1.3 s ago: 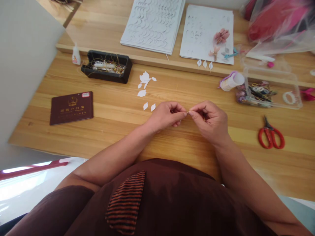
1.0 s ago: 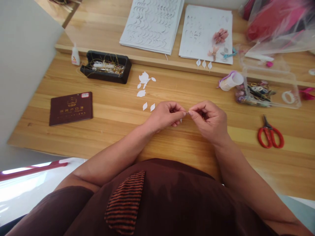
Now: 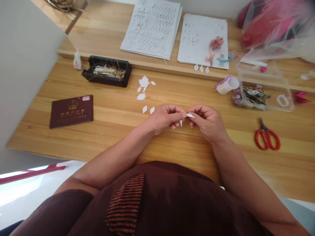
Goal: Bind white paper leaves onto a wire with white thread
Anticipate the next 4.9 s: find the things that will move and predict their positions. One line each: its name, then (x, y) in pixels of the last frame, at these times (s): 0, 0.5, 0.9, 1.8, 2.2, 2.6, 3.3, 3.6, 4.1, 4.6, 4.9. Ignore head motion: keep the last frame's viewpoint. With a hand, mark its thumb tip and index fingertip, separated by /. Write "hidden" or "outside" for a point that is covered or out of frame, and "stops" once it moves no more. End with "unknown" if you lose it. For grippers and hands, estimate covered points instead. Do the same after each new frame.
wire with white paper leaves: (187, 116) (182, 110) (186, 120) (184, 114) (187, 121) (182, 110) (187, 120) (186, 112) (187, 118) (184, 109) (185, 115)
left hand: (187, 115)/(184, 116) (182, 111)/(179, 112) (186, 120)/(182, 121) (183, 114)/(180, 115) (186, 119)/(184, 121) (183, 110)/(180, 112) (187, 120)/(184, 121) (186, 111)/(182, 113) (184, 119)/(184, 121) (185, 109)/(181, 111) (182, 116)/(183, 117)
right hand: (185, 115)/(188, 115) (184, 121)/(182, 122) (190, 114)/(190, 116) (188, 118)/(187, 119) (189, 112)/(191, 113) (183, 119)/(182, 121) (191, 113)/(191, 115) (186, 115)/(187, 117) (190, 116)/(189, 118) (184, 118)/(185, 121) (187, 120)/(186, 122)

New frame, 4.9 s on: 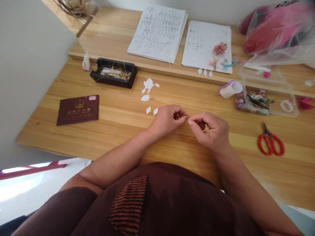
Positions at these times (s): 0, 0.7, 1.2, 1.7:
left hand: (186, 117)/(186, 119) (189, 111)/(185, 113) (190, 121)/(189, 123) (191, 111)/(185, 112)
right hand: (191, 122)/(189, 123) (187, 121)/(188, 125) (196, 117)/(197, 120) (186, 122)/(189, 125)

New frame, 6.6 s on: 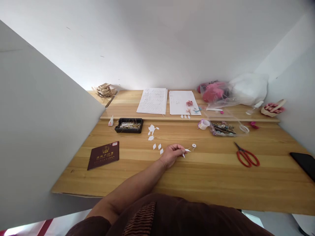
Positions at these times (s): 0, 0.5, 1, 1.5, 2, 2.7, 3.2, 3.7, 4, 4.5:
wire with white paper leaves: (185, 151) (184, 151) (185, 151) (184, 150) (183, 149) (180, 145) (181, 144) (181, 144) stops
small white thread bobbin: (194, 146) (194, 146) (194, 146) (194, 146) (194, 146) (199, 149) (200, 149) (201, 149) stops
left hand: (188, 152)/(184, 153) (187, 151)/(182, 151) (187, 151)/(184, 151) (186, 149)/(183, 150) (185, 148)/(181, 149) (182, 143)/(178, 145) (182, 143)/(178, 145) (184, 143)/(179, 145) (184, 144)/(180, 146) (181, 145)/(180, 147)

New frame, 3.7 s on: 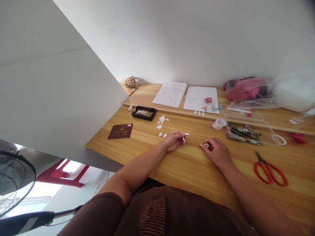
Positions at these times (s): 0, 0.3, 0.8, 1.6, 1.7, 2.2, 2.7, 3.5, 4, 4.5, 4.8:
wire with white paper leaves: (185, 135) (185, 136) (184, 136) (180, 131) (177, 129) (169, 124) (173, 129) (175, 133) stops
small white thread bobbin: (207, 146) (206, 144) (209, 144) hidden hidden hidden hidden (214, 145) stops
left hand: (188, 134)/(183, 136) (186, 134)/(184, 137) (183, 134)/(184, 138) (180, 130)/(179, 133) (177, 128)/(176, 131) (169, 122)/(169, 125) (173, 127)/(172, 130) (176, 132)/(174, 135) (177, 133)/(176, 136) stops
right hand: (201, 143)/(204, 144) (200, 142)/(204, 143) (202, 141)/(205, 143) (206, 140)/(207, 142) (206, 140)/(207, 142) (210, 141)/(210, 142) (192, 128)/(194, 125) (175, 135)/(176, 133) (176, 133)/(178, 135) (178, 132)/(180, 135) (178, 132)/(180, 135)

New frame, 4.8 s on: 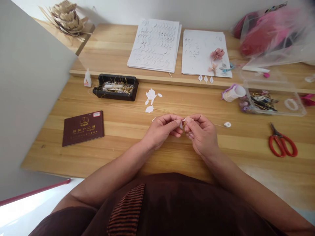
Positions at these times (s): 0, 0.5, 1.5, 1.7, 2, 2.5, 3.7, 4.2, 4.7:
left hand: (185, 120)/(182, 122) (184, 120)/(181, 122) (186, 120)/(180, 122) (184, 118)/(178, 122) (185, 120)/(178, 123) (178, 113)/(179, 117) (187, 121)/(181, 124) stops

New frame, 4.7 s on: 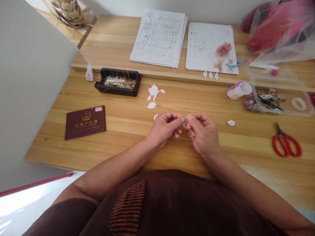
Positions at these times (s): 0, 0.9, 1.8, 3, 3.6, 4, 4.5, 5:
wire with white paper leaves: (186, 121) (183, 117) (181, 119) (180, 115) (182, 120) (184, 127) (181, 116) (181, 119)
left hand: (188, 119)/(183, 120) (184, 115)/(180, 118) (182, 118)/(178, 120) (181, 114)/(177, 116) (182, 120)/(178, 121) (185, 126)/(181, 127) (182, 115)/(178, 117) (182, 120)/(178, 121)
right hand: (187, 116)/(191, 120) (183, 119)/(186, 120) (190, 118)/(187, 119) (181, 123)/(181, 123) (189, 120)/(186, 120) (188, 118)/(188, 118) (182, 123)/(182, 123) (187, 125)/(182, 126)

